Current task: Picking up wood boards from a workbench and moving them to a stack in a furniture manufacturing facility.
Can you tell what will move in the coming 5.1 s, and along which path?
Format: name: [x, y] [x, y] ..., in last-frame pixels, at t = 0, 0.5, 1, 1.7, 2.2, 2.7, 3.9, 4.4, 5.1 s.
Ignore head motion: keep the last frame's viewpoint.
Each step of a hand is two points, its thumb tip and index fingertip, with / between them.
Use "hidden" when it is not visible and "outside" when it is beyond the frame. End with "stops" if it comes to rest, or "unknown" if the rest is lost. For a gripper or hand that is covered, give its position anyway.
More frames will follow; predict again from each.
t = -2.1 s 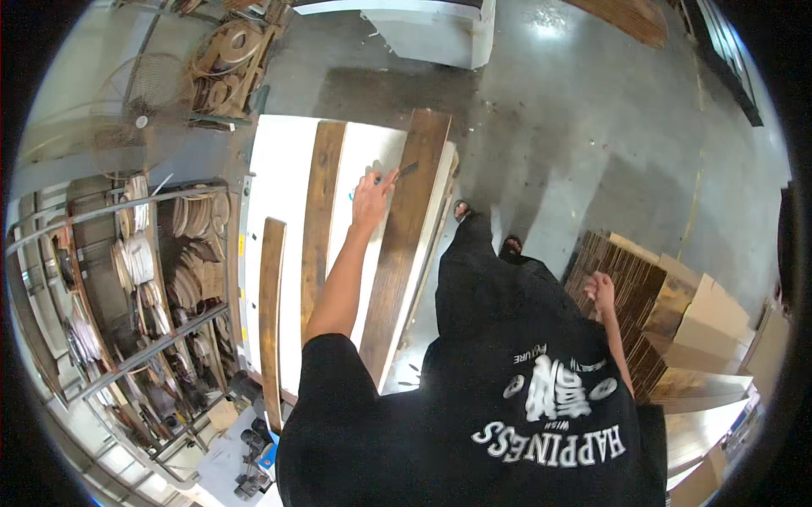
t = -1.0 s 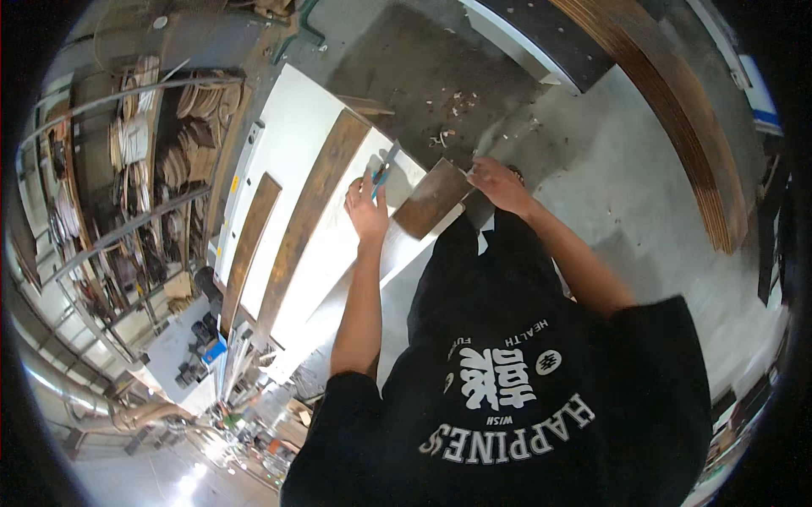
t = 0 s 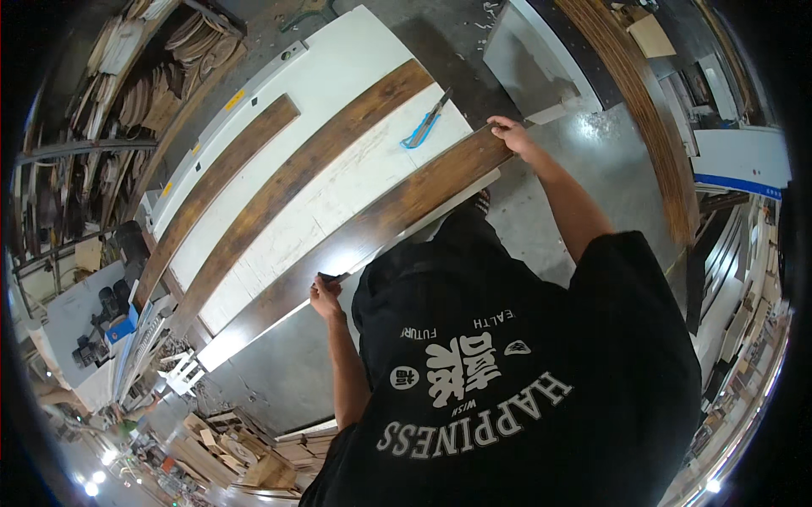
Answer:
long brown wood board: [368, 232] [359, 239] [394, 223] [344, 259] [333, 257] [332, 264] [367, 235] hidden hidden
long brown wood board: [289, 180] [289, 180] [289, 180] [289, 180] [289, 180] [289, 180] [339, 188] [368, 237] [365, 247]
left hand: [314, 276]/[325, 280] [285, 303]/[306, 297] [297, 308]/[302, 289] [315, 287]/[321, 277] [319, 278]/[332, 293] [311, 294]/[286, 270] [264, 258]/[260, 252] [310, 297]/[303, 279] [310, 308]/[280, 273]
right hand: [490, 128]/[486, 121] [498, 118]/[494, 112] [522, 108]/[508, 103] [535, 140]/[530, 131] [517, 136]/[516, 127] [521, 149]/[528, 140] [445, 126]/[452, 126] [487, 170]/[501, 170] [473, 195]/[443, 154]

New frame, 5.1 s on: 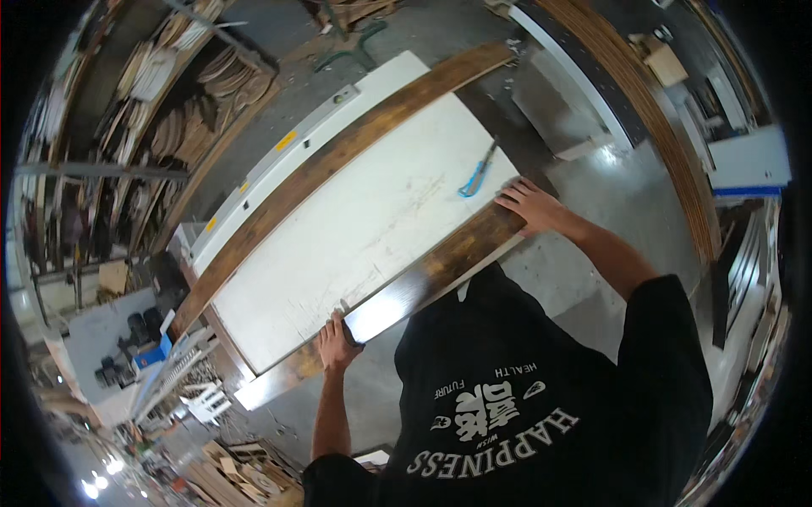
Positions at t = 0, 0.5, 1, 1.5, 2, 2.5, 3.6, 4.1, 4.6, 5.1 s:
long brown wood board: [317, 167] [317, 167] [346, 161] [390, 219] [420, 204] [433, 211] [465, 245] [470, 244] [419, 320] [350, 421]
left hand: [363, 347]/[334, 313] [346, 216]/[309, 189] [349, 186]/[325, 154] [374, 289]/[348, 265] [423, 311]/[379, 284] [387, 347]/[354, 310] [369, 351]/[344, 317] [424, 359]/[382, 335] [430, 377]/[381, 379] [369, 444]/[356, 456]
right hand: [523, 236]/[496, 199] [532, 228]/[503, 199] [508, 264]/[509, 242] [437, 184]/[415, 208] [428, 202]/[401, 213] [503, 129]/[462, 125] [582, 159]/[573, 150] [535, 155]/[529, 161] [437, 291]/[411, 294] [303, 367]/[297, 354]

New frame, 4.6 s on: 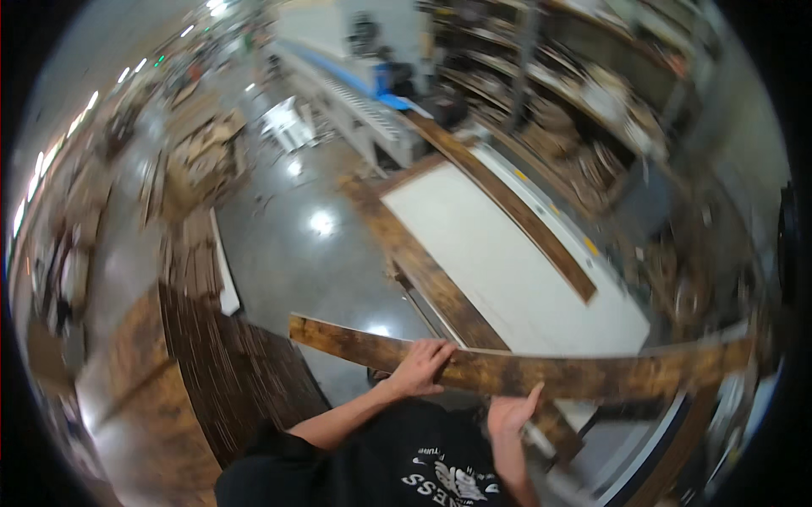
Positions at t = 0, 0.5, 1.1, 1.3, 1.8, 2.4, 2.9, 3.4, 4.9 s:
long brown wood board: [520, 375] [393, 306] [355, 194] [314, 167] [216, 183] [163, 200] [160, 190] [171, 191] hidden
left hand: [440, 387]/[455, 344] [323, 313]/[302, 294] [275, 287]/[275, 295] [254, 281]/[253, 290] [235, 301]/[241, 317] [166, 278]/[168, 287] [150, 261]/[153, 264] [160, 248]/[163, 256] [297, 169]/[299, 172]
right hand: [548, 386]/[530, 366] [524, 283]/[504, 271] [411, 122]/[407, 132] [349, 105]/[346, 113] [207, 170]/[208, 173] [166, 210]/[168, 214] [165, 195]/[168, 200] [265, 160]/[266, 161] [293, 244]/[295, 246]

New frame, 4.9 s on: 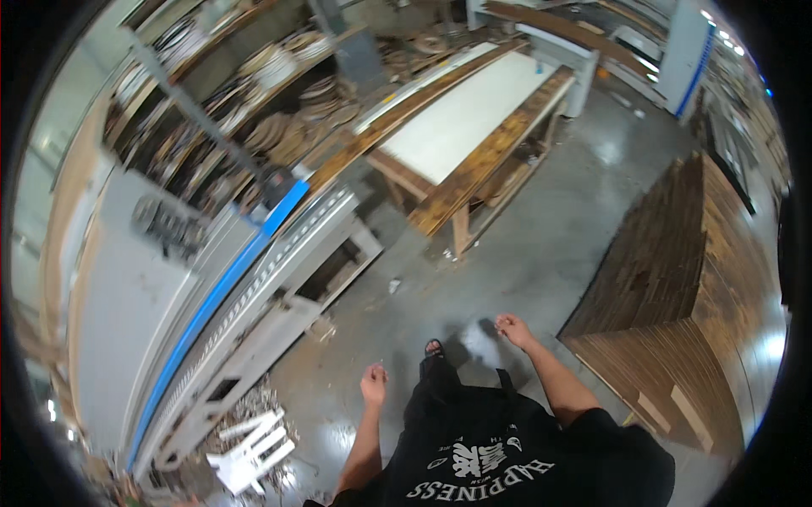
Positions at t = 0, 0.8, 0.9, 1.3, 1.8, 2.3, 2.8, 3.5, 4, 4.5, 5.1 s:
long brown wood board: [425, 96] [425, 96] [425, 96] [425, 96] [485, 48] [504, 78] [522, 82] [533, 68] [550, 72] [549, 79] [534, 98]
left hand: [380, 368]/[381, 367] [492, 166]/[490, 166] [498, 158]/[496, 159] [464, 122]/[452, 114] [455, 108]/[434, 96] [509, 122]/[480, 110] [532, 128]/[511, 126] [517, 137]/[493, 116] [483, 172]/[461, 143] [488, 178]/[464, 150] [507, 177]/[480, 167]
right hand: [498, 322]/[496, 325] [556, 333]/[553, 335] [566, 318]/[562, 321] [614, 234]/[613, 238] [615, 194]/[614, 199] [525, 90]/[520, 102] [512, 102]/[512, 104] [545, 60]/[528, 67] [574, 63]/[571, 65] [575, 77]/[579, 79] [573, 92]/[569, 89]

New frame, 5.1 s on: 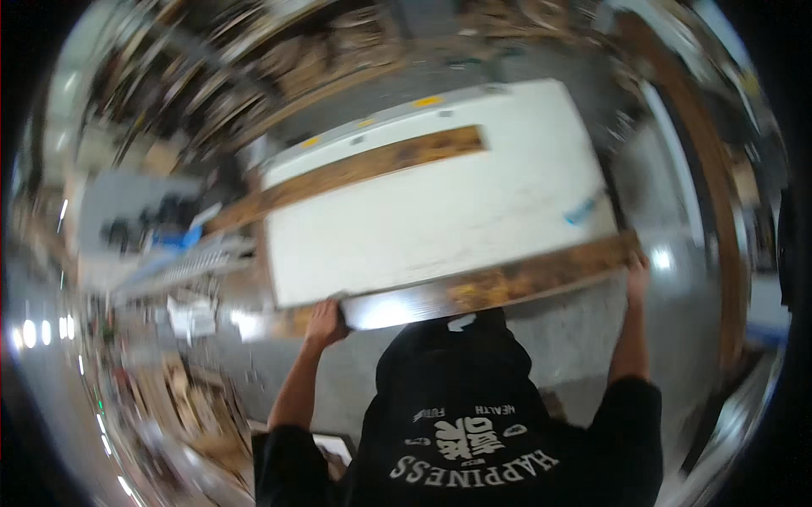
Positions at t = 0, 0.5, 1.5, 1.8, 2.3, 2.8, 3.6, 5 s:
long brown wood board: [450, 295] [395, 308] [482, 290] [482, 290] [482, 290] [482, 290] [482, 290] hidden
long brown wood board: [336, 175] [336, 175] [336, 175] [392, 150] [442, 166] [506, 229] [496, 268] [468, 287]
left hand: [350, 331]/[339, 299] [359, 319]/[355, 290] [304, 213]/[314, 210] [330, 172]/[341, 169] [353, 181]/[363, 181] [468, 202]/[479, 201] [316, 248]/[323, 237] [370, 320]/[353, 290]
right hand: [631, 260]/[633, 247] [593, 256]/[610, 235] [448, 314]/[456, 283] [481, 343]/[497, 333] [538, 324]/[564, 319] [615, 273]/[645, 301] [631, 285]/[651, 291] [639, 257]/[648, 254]

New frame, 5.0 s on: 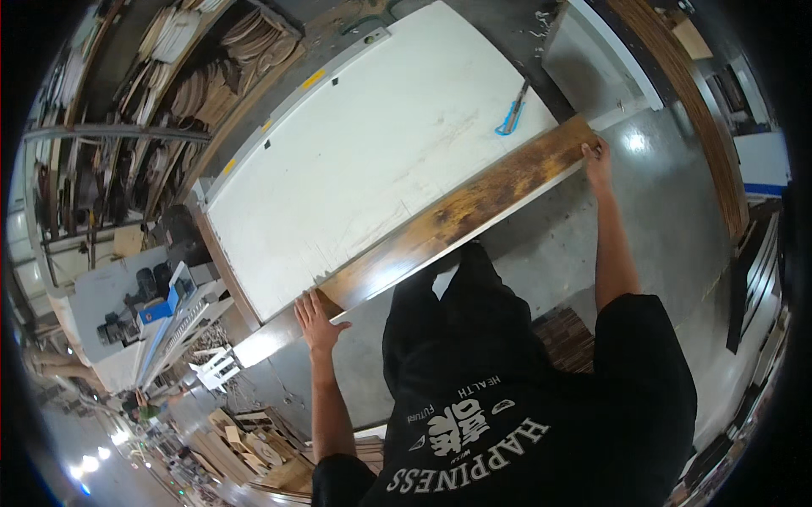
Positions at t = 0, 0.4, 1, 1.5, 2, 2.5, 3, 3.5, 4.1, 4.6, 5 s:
long brown wood board: [416, 245] [422, 243] [381, 253] [380, 263] [394, 256] [386, 240] [380, 233] [382, 238] [395, 242] [415, 249] [415, 249]
long brown wood board: hidden hidden [143, 364] [143, 364] [143, 364] [143, 364] [143, 364] [143, 364] [143, 364] [143, 364] [220, 219]
left hand: [340, 317]/[311, 297] [345, 315]/[325, 288] [302, 303]/[277, 299] [249, 342]/[259, 349] [254, 340]/[260, 345] [240, 326]/[252, 338] [243, 323]/[233, 329] [260, 310]/[259, 311] [259, 313]/[260, 314] [238, 270]/[250, 266] [212, 250]/[222, 240]
right hand: [580, 141]/[591, 135] [578, 142]/[595, 126] [375, 292]/[338, 263] [382, 292]/[345, 265] [385, 289]/[349, 259] [383, 278]/[349, 249] [376, 280]/[347, 247] [382, 278]/[349, 247] [384, 280]/[349, 249] [385, 286]/[352, 252] [372, 291]/[339, 263]

